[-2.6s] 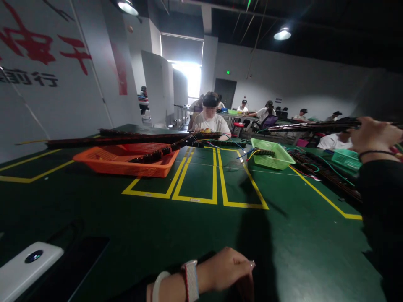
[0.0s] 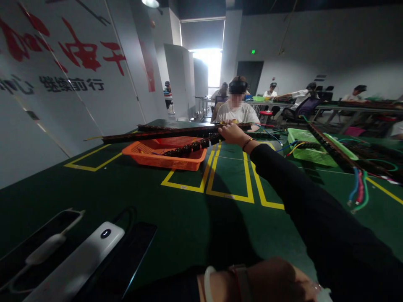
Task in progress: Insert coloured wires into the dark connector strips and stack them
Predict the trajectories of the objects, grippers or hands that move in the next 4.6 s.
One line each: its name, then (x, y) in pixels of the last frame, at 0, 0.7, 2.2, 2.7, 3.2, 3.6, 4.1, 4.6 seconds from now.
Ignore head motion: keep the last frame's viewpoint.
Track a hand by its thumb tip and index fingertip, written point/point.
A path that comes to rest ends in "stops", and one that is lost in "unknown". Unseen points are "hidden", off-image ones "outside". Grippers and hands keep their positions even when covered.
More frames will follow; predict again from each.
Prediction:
dark connector strip with yellow and blue wires: (192, 147) (223, 150) hidden (238, 272) (221, 222) (220, 230) (236, 263) (236, 263)
left hand: (328, 290)/outside (318, 274)/(315, 272) unknown
right hand: (222, 134)/(220, 132) (259, 152)/(259, 140) outside/(271, 266) (247, 213)/(232, 202) (254, 229)/(249, 210) (227, 231)/(221, 211) (298, 230)/(293, 230) (279, 249)/(288, 261)

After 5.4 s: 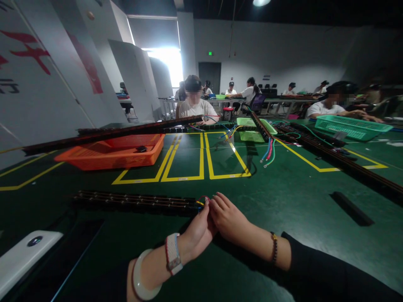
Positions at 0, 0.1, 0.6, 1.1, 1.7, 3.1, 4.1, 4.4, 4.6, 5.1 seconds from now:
left hand: (211, 202)/(217, 201) (212, 202)/(218, 200) (212, 203)/(217, 204) (210, 198)/(216, 205) (210, 199)/(217, 207) (210, 201)/(216, 208) (220, 206)/(230, 216) stops
right hand: (211, 219)/(206, 206) (211, 219)/(205, 207) (214, 218)/(217, 211) (218, 209)/(223, 212) (222, 192)/(224, 194) (222, 199)/(231, 204) (227, 211)/(225, 216) (223, 200)/(220, 200) (216, 199)/(213, 192) (217, 206)/(215, 207)

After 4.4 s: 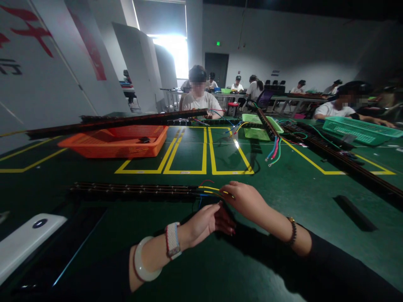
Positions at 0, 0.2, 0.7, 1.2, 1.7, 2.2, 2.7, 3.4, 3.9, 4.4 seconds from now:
left hand: (222, 202)/(229, 215) (221, 201)/(228, 214) (222, 201)/(229, 214) (219, 196)/(233, 214) (214, 193)/(218, 197) (214, 196)/(216, 200) (216, 198)/(221, 201) (210, 191)/(220, 199) stops
right hand: (225, 195)/(222, 196) (218, 195)/(215, 188) (218, 202)/(216, 202) (216, 202)/(217, 205) (219, 202)/(215, 201) (218, 205)/(219, 203) (221, 212)/(221, 209) (221, 187)/(220, 188) (219, 204)/(227, 204) (223, 192)/(231, 195)

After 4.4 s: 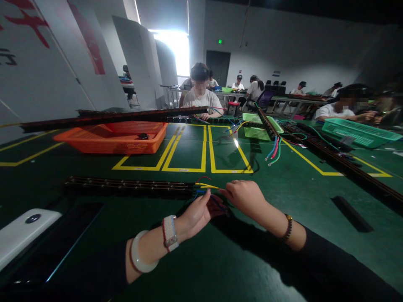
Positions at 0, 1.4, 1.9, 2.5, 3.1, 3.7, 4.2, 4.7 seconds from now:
left hand: (211, 190)/(218, 195) (219, 198)/(223, 218) (220, 198)/(223, 216) (218, 193)/(228, 211) (212, 190)/(216, 194) (213, 193)/(218, 195) (213, 194)/(219, 196) (211, 190)/(215, 196)
right hand: (222, 191)/(230, 194) (225, 204)/(222, 209) (214, 201)/(213, 196) (214, 196)/(214, 199) (217, 203)/(213, 199) (217, 207)/(218, 204) (220, 208)/(218, 207) (219, 201)/(225, 207)

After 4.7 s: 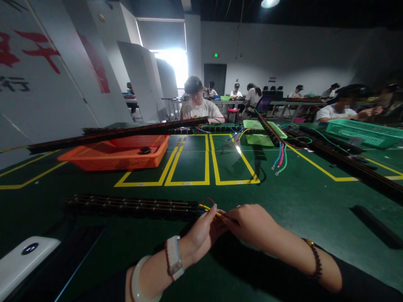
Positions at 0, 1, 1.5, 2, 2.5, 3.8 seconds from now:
left hand: (218, 207)/(222, 213) (219, 208)/(225, 212) (217, 204)/(225, 209) (216, 206)/(221, 214) (217, 205)/(223, 213) (236, 284)/outside
right hand: (227, 218)/(234, 225) (227, 209)/(233, 210) (237, 217)/(230, 218) (232, 208)/(226, 209) (229, 232)/(217, 219) unknown

